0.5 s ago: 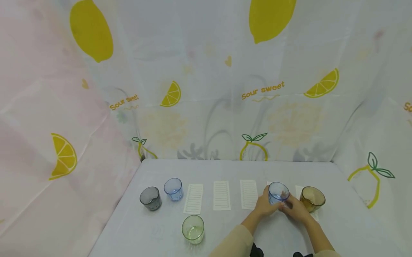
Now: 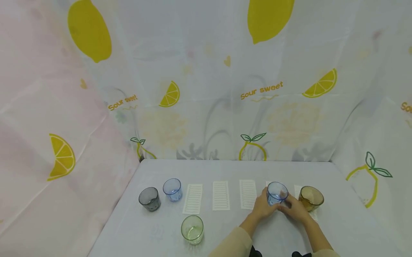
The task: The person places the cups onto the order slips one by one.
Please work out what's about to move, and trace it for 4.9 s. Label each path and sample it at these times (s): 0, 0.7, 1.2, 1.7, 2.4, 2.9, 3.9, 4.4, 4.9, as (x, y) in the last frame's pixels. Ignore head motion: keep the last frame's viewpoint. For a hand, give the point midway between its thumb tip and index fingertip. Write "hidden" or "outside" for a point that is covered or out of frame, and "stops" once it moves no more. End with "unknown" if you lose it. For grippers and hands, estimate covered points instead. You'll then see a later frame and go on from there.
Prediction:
left hand: (271, 197) (271, 197) (272, 198) (273, 199) (273, 198) (268, 197) (206, 195) (178, 211) (158, 225)
right hand: (277, 201) (277, 202) (277, 205) (278, 206) (279, 205) (282, 208) (276, 200) (254, 198) (248, 197)

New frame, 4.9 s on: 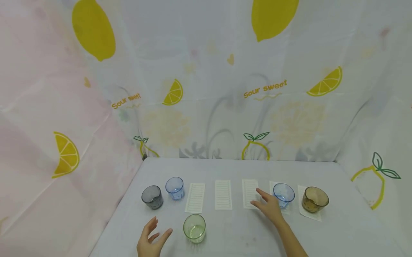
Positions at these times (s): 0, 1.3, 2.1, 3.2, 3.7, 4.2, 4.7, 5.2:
green glass cup: (195, 228) (195, 228) (195, 228) (195, 228) (195, 228) (196, 228) (198, 226) (209, 218)
left hand: (160, 223) (164, 229) (168, 229) (179, 229) (187, 229) (192, 228) (194, 226) (206, 218)

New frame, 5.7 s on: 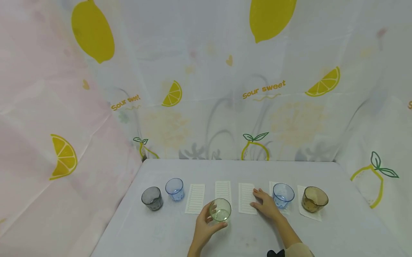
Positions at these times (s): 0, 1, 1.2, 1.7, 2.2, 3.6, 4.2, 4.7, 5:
green glass cup: (220, 211) (239, 190) (241, 188) (247, 187) (249, 188) (249, 191) stops
left hand: (217, 212) (236, 191) (239, 188) (244, 187) (246, 188) (244, 195) stops

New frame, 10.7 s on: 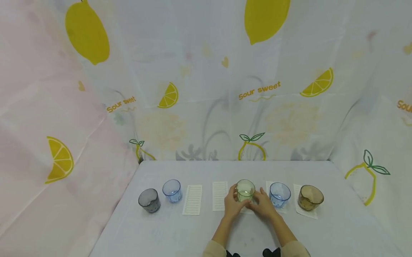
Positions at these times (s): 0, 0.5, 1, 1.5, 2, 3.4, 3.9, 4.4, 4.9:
left hand: (241, 192) (238, 192) (240, 193) (240, 193) (241, 194) (220, 195) (185, 193) (157, 195) (143, 200)
right hand: (245, 200) (245, 200) (247, 201) (248, 200) (246, 201) (254, 199) (249, 188) (227, 185) (214, 188)

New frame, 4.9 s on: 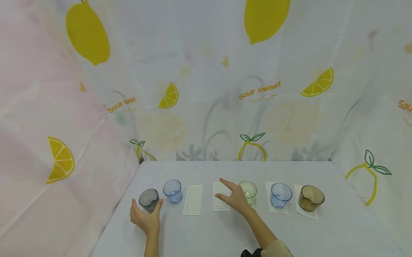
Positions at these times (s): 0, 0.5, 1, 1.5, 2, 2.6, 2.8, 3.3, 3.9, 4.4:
left hand: (143, 200) (144, 205) (145, 205) stops
right hand: (214, 188) (214, 194) (220, 195) (217, 198) (216, 200) stops

